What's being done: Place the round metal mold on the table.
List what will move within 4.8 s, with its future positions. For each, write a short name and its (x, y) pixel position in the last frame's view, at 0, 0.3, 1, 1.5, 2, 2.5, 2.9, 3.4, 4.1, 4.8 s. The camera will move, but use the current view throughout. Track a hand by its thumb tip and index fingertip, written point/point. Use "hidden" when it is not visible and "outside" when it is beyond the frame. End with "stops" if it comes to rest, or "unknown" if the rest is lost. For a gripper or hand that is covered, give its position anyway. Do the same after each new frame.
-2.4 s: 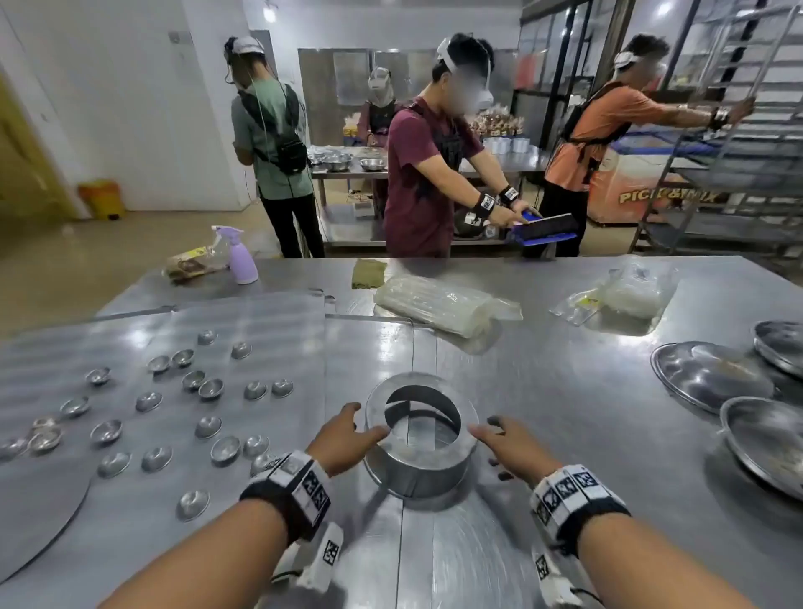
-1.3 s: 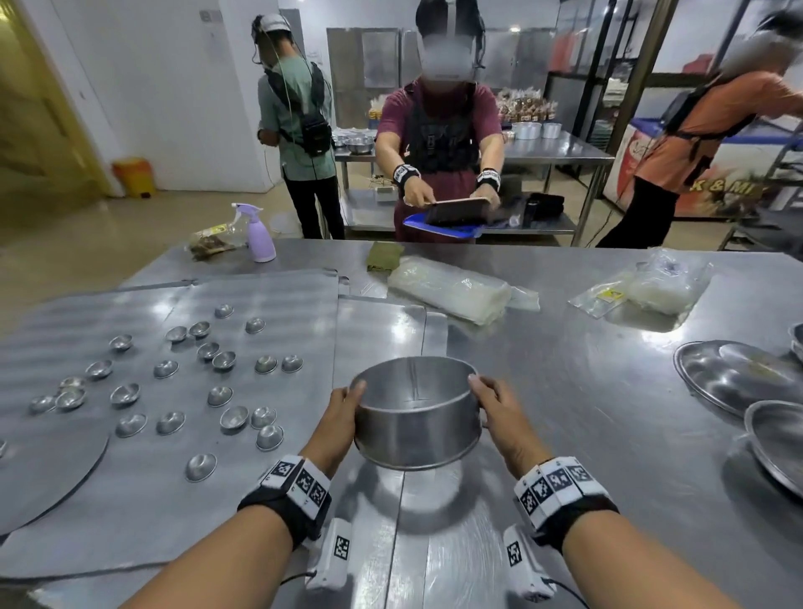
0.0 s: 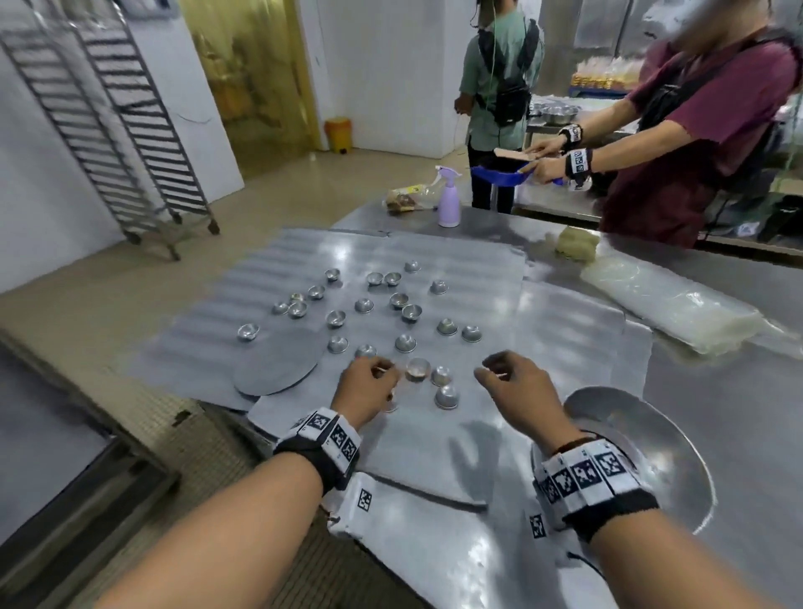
round metal mold ring: (642, 458) (642, 458) (642, 458) (642, 458) (642, 458) (642, 458) (642, 458) (642, 458) (642, 458) (587, 471)
flat round metal base disc: (277, 360) (277, 360) (272, 361) (271, 343) (252, 315) (268, 325) (302, 326) (435, 346) (632, 431) (621, 466)
left hand: (400, 370)/(399, 372) (269, 361)/(266, 360) (234, 368)/(228, 362) (233, 351)/(232, 355) (213, 308)/(214, 301) (232, 314)/(235, 306) (271, 316)/(276, 291) (405, 322)/(408, 306) (600, 380)/(602, 359) (593, 413)/(589, 400)
right hand: (477, 368)/(482, 365) (334, 354)/(343, 351) (301, 363)/(307, 358) (303, 344)/(302, 338) (309, 312)/(293, 306) (302, 320)/(312, 308) (340, 321)/(352, 312) (482, 357)/(492, 336) (695, 456)/(712, 439) (697, 484)/(697, 469)

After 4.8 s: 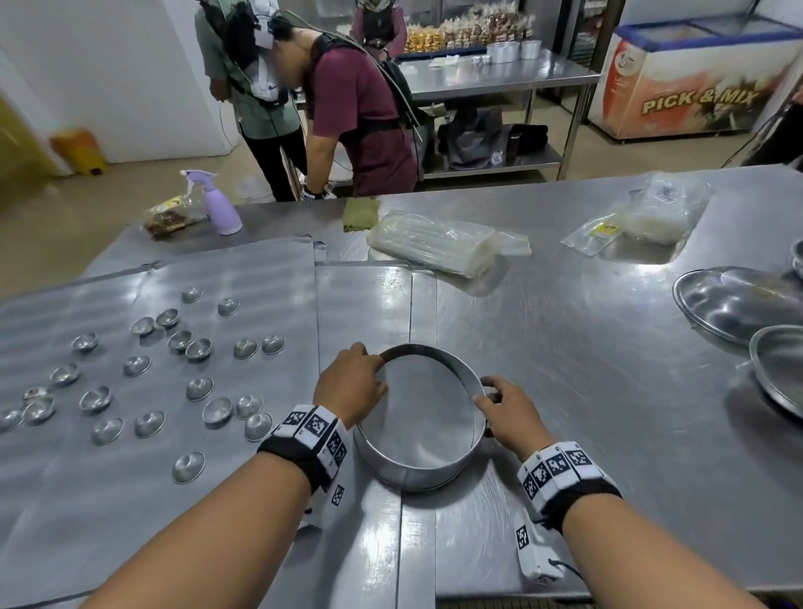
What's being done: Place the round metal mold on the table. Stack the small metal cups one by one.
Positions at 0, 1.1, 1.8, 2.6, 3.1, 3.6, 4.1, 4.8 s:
round metal mold ring: (422, 417) (500, 388) (517, 381) (488, 384) stops
flat round metal base disc: (422, 412) (511, 388) (517, 385) (491, 381) stops
small metal cup: (188, 466) (188, 466) (188, 466) (189, 463) (189, 445) (174, 442) (189, 444) (189, 446)
small metal cup: (258, 427) (258, 427) (258, 427) (258, 427) (258, 426) (251, 426) (250, 426) (239, 431)
left hand: (385, 378)/(382, 366) (466, 384)/(457, 352) (460, 375)/(446, 365) (190, 476)/(192, 449) (192, 449)/(191, 433) (169, 436)/(179, 433) (179, 451)/(193, 436) (184, 455)/(192, 442)
right hand: (476, 395)/(475, 382) (569, 401)/(569, 377) (565, 364)/(568, 352) (247, 426)/(258, 408) (251, 438)/(259, 411) (240, 439)/(255, 427) (248, 452)/(256, 435) (214, 458)/(228, 425)

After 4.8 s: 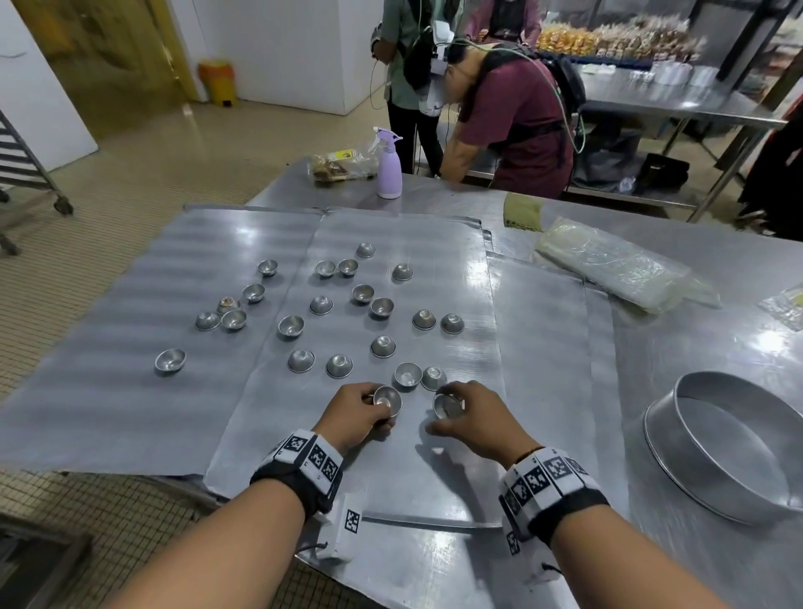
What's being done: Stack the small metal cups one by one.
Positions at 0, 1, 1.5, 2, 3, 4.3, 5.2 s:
small metal cup: (386, 402) (380, 397) (385, 401) (383, 399) (362, 383) hidden hidden
small metal cup: (448, 406) (449, 400) (443, 397) (433, 412) (379, 381) hidden hidden
small metal cup: (406, 375) (406, 375) (406, 375) (406, 375) hidden (366, 386) (379, 390)
small metal cup: (433, 378) (433, 378) (433, 378) (433, 378) (433, 378) (400, 381) (434, 380)
left hand: (387, 410)/(394, 400) (381, 403)/(386, 400) (386, 410)/(393, 408) (382, 409)/(391, 406) (365, 377)/(374, 384) (359, 382)/(359, 389) (376, 391)/(381, 393)
right hand: (428, 426)/(434, 395) (444, 404)/(453, 387) (441, 413)/(443, 383) (422, 425)/(431, 404) (361, 397)/(379, 360) (379, 387)/(391, 368) (426, 380)/(436, 354)

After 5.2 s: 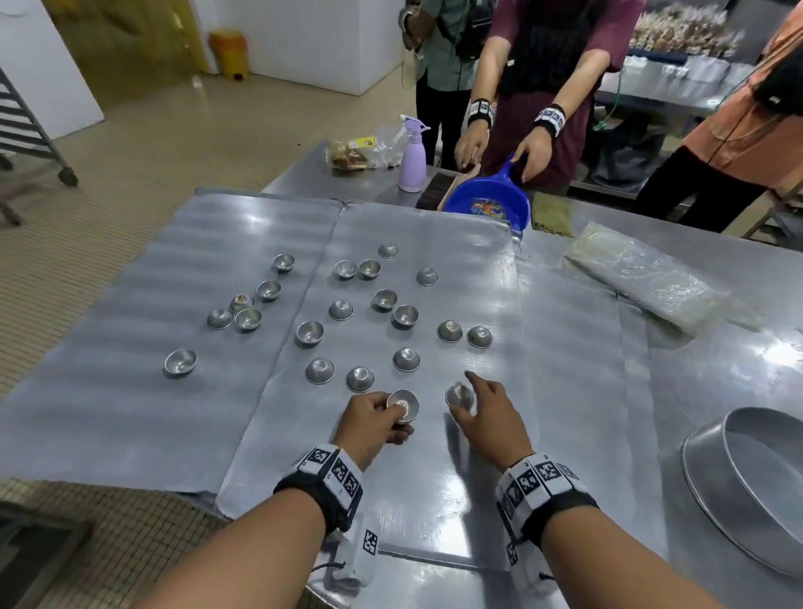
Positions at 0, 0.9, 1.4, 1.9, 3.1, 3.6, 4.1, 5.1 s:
small metal cup: (459, 397) (467, 408) (463, 421) (452, 415) (313, 405) (314, 406) (317, 404) (352, 439)
small metal cup: (360, 379) (360, 379) (360, 379) (360, 379) (358, 378) (362, 387) (378, 410) (415, 440)
left hand: (400, 410)/(406, 412) (399, 410)/(406, 410) (400, 410)/(406, 412) (393, 412)/(403, 410) (312, 410)/(318, 408) (312, 410)/(317, 408) (313, 408)/(320, 406) (348, 443)/(358, 441)
right hand: (455, 401)/(465, 371) (455, 415)/(463, 409) (453, 429)/(464, 407) (438, 422)/(448, 410) (357, 382)/(365, 359) (361, 395)/(363, 378) (373, 416)/(379, 418) (399, 463)/(406, 431)

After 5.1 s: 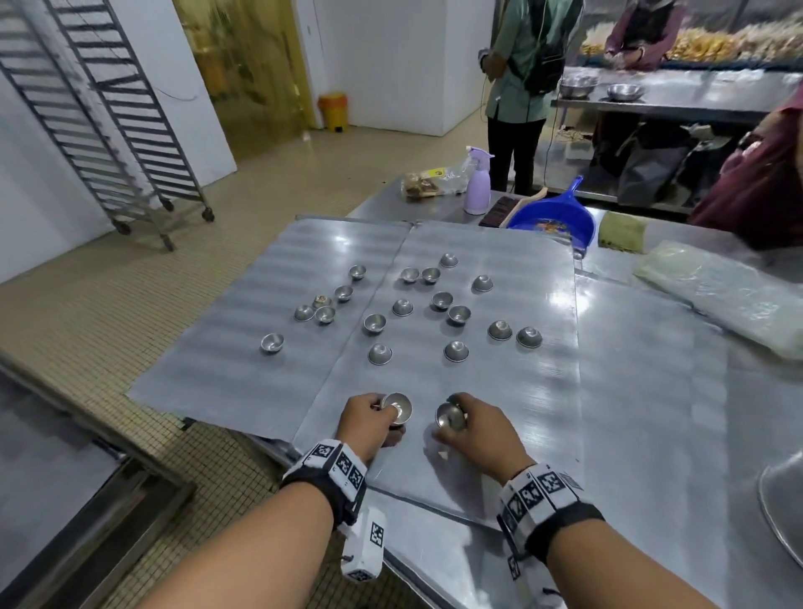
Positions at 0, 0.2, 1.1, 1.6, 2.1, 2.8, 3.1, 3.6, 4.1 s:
small metal cup: (450, 416) (427, 393) (329, 352) (340, 350) (384, 363) (400, 365) hidden hidden hidden
small metal cup: (380, 354) (380, 354) (380, 354) (386, 360) (426, 380) (439, 373) (410, 356) (402, 362) (401, 364)
left hand: (392, 413)/(401, 412) (398, 395)/(405, 399) (327, 354)/(331, 354) (336, 351)/(342, 353) (380, 364)/(385, 365) (399, 367)/(404, 369) (396, 341)/(405, 352) (400, 360)/(403, 363) (399, 363)/(403, 366)
right hand: (434, 432)/(444, 408) (410, 409)/(423, 379) (371, 357)/(380, 338) (378, 363)/(386, 349) (420, 380)/(429, 392) (419, 379)/(432, 361) (391, 361)/(411, 339) (452, 356)/(463, 344) (448, 363)/(449, 357)

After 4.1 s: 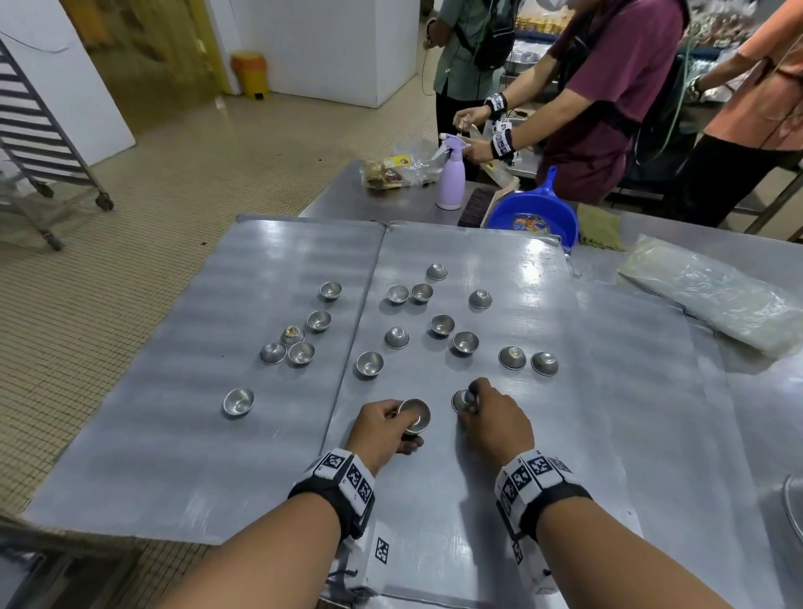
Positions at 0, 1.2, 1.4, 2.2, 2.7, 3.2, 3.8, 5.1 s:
small metal cup: (464, 402) (474, 438) (478, 441) (403, 404) (271, 399) (174, 428) (223, 420) hidden
small metal cup: (237, 402) (237, 402) (237, 402) (237, 402) (237, 402) (241, 403) (269, 393) (286, 388)
left hand: (414, 417)/(417, 420) (413, 417)/(419, 417) (415, 418)/(420, 417) (392, 386)/(404, 400) (269, 402)/(273, 403) (166, 431)/(175, 432) (215, 418)/(224, 422) (282, 388)/(286, 391)
right hand: (471, 411)/(471, 403) (469, 451)/(470, 434) (472, 454)/(470, 443) (384, 420)/(404, 381) (307, 382)/(315, 377) (226, 418)/(225, 383) (248, 411)/(259, 387) (363, 378)/(364, 361)

